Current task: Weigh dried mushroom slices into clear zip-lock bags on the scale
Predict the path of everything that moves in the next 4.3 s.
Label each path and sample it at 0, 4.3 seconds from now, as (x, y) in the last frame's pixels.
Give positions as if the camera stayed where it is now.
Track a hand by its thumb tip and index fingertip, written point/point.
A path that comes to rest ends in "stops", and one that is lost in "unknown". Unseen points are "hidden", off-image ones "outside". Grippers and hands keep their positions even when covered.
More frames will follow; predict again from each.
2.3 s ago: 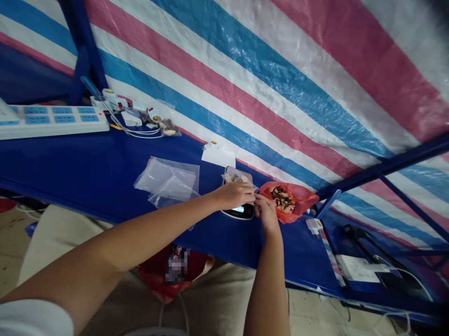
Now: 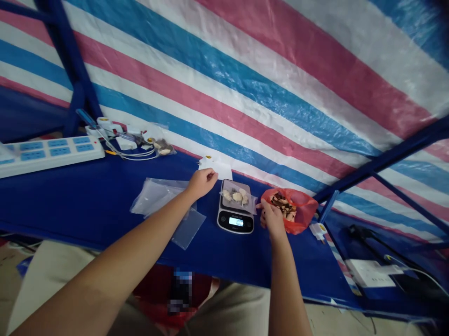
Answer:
empty clear zip-lock bag: (187, 227) (253, 288)
left hand: (217, 174)/(214, 181) (286, 301)/(293, 293)
right hand: (260, 200)/(259, 208) (289, 239)/(287, 238)

